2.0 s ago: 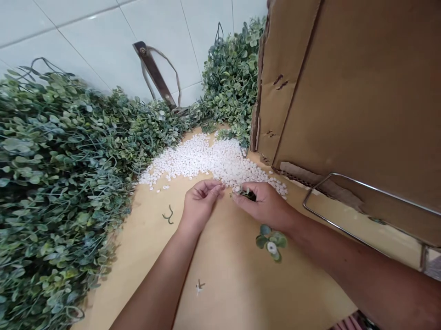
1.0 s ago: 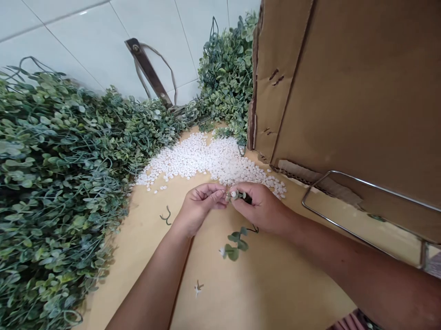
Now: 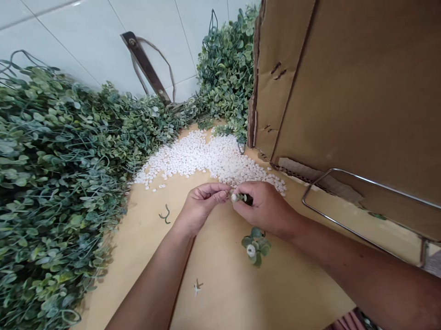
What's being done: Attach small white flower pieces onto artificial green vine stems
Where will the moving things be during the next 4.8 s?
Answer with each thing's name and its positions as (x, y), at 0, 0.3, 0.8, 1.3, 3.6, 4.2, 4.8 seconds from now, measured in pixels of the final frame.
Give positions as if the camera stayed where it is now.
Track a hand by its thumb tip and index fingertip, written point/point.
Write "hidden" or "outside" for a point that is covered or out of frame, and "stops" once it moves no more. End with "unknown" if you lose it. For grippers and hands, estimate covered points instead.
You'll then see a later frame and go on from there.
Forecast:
left hand: (231, 195)/(229, 189) (231, 194)/(227, 189) (230, 193)/(226, 188) (232, 195)/(228, 189) (228, 191)/(230, 195) (218, 187)/(226, 188) (217, 187)/(221, 182)
right hand: (232, 200)/(239, 208) (232, 201)/(240, 209) (236, 202)/(242, 209) (234, 200)/(240, 208) (191, 137)/(194, 136) (185, 114)/(183, 115) (213, 203)/(222, 194)

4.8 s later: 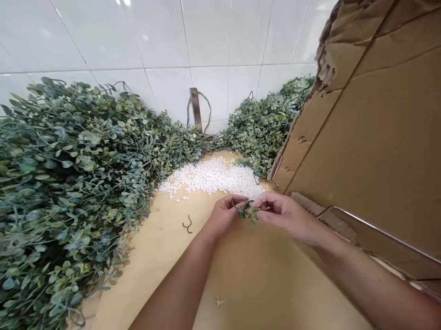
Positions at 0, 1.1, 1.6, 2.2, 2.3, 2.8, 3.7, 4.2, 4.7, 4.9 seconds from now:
leafy green vine sprig: (248, 211) (250, 192) (249, 194) (248, 199) (247, 203) (245, 211) (266, 218) (256, 248) (251, 236) (250, 235)
left hand: (252, 203)/(249, 201) (256, 200)/(254, 218) (262, 208)/(255, 220) (254, 204)/(248, 199) (250, 201)/(245, 197) (247, 200)/(242, 202) (253, 205)/(245, 209) (239, 208)/(246, 205) (237, 199)/(235, 197) (243, 202)/(240, 198)
right hand: (253, 213)/(256, 209) (261, 187)/(258, 195) (253, 196)/(254, 197) (253, 199)/(248, 205) (251, 203)/(242, 203) (244, 207)/(241, 207) (262, 191)/(264, 197) (241, 221)/(249, 226) (245, 212)/(245, 219) (243, 215)/(245, 211)

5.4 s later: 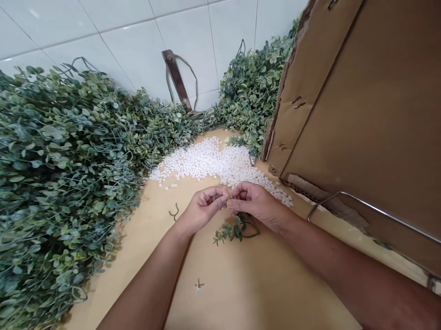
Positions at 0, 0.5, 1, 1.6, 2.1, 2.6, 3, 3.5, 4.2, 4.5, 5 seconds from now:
leafy green vine sprig: (235, 225) (230, 216) (233, 216) (238, 209) (240, 211) (239, 210) (239, 211) (236, 214) (240, 202) (238, 200) (232, 215)
left hand: (233, 198)/(231, 200) (227, 188)/(223, 191) (226, 189)/(224, 186) (227, 192)/(223, 187) (230, 194)/(226, 188) (230, 192)/(226, 188) (230, 194)/(227, 189) (230, 195)/(228, 192) (223, 195)/(224, 190) (230, 202)/(228, 196) (232, 202)/(229, 198)
right hand: (223, 204)/(234, 197) (228, 197)/(229, 204) (227, 195)/(232, 204) (227, 192)/(231, 197) (227, 193)/(231, 198) (228, 192)/(233, 198) (228, 193)/(231, 200) (228, 195)/(229, 203) (234, 182)/(239, 193) (228, 196)/(234, 192) (226, 206)/(226, 209)

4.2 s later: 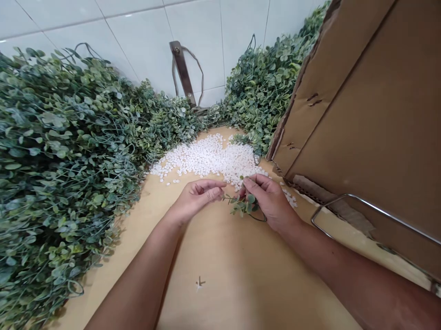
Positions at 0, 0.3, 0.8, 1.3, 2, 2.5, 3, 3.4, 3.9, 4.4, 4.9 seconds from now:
leafy green vine sprig: (245, 201) (244, 198) (237, 213) (234, 220) (240, 214) (245, 212) stops
left hand: (229, 193)/(229, 188) (235, 200)/(232, 194) (238, 200)/(234, 195) (173, 181)/(178, 179) (224, 185)/(222, 184) (238, 194)/(233, 190) (235, 193)/(231, 187) (236, 195)/(233, 191) (237, 195)/(233, 190) (236, 193)/(234, 188) (237, 195)/(235, 192)
right hand: (241, 180)/(244, 191) (234, 194)/(239, 190) (230, 204)/(229, 207) (224, 208)/(228, 215) (230, 199)/(236, 208) (234, 197)/(237, 206) (235, 197)/(240, 206) (235, 197)/(239, 205) (236, 198)/(237, 204) (235, 196)/(237, 203) (237, 198)/(241, 203)

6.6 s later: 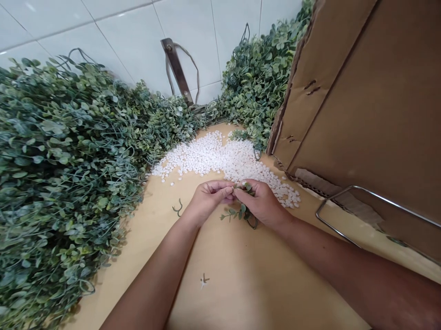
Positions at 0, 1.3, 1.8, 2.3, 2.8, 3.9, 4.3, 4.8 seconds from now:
leafy green vine sprig: (243, 204) (239, 207) (238, 207) (239, 205) (244, 199) (247, 196) stops
left hand: (237, 190)/(235, 188) (170, 184)/(175, 182) (164, 182)/(165, 180) (179, 177)/(182, 177) (229, 191)/(225, 184) (237, 201)/(237, 197) (230, 192)/(227, 186) (233, 195)/(229, 188)
right hand: (234, 191)/(236, 197) (224, 207)/(230, 213) (224, 204)/(230, 212) (223, 202)/(230, 210) (229, 195)/(238, 203) (233, 192)/(237, 201) (232, 192)/(239, 200) (232, 195)/(233, 200)

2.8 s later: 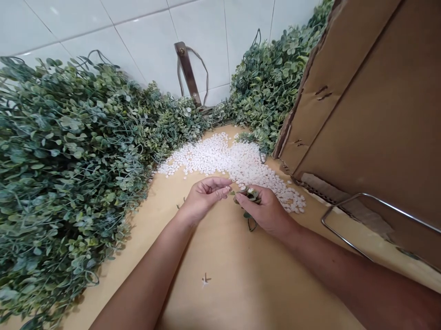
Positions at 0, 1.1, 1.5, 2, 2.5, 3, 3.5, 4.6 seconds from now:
small white flower piece: (230, 187) (229, 187) (229, 187) (232, 192) (234, 194) (236, 195) stops
left hand: (235, 192)/(231, 185) (242, 202)/(242, 199) (236, 192)/(232, 187) (239, 196)/(235, 188) (241, 197)/(238, 192) (241, 198)/(239, 193) (243, 199)/(240, 194) (243, 196)/(238, 191)
right hand: (235, 196)/(243, 204) (238, 193)/(242, 202) (238, 193)/(244, 202) (238, 196)/(238, 201) (243, 198)/(249, 204) (244, 199)/(255, 206) (244, 199)/(256, 205) (246, 199)/(258, 204)

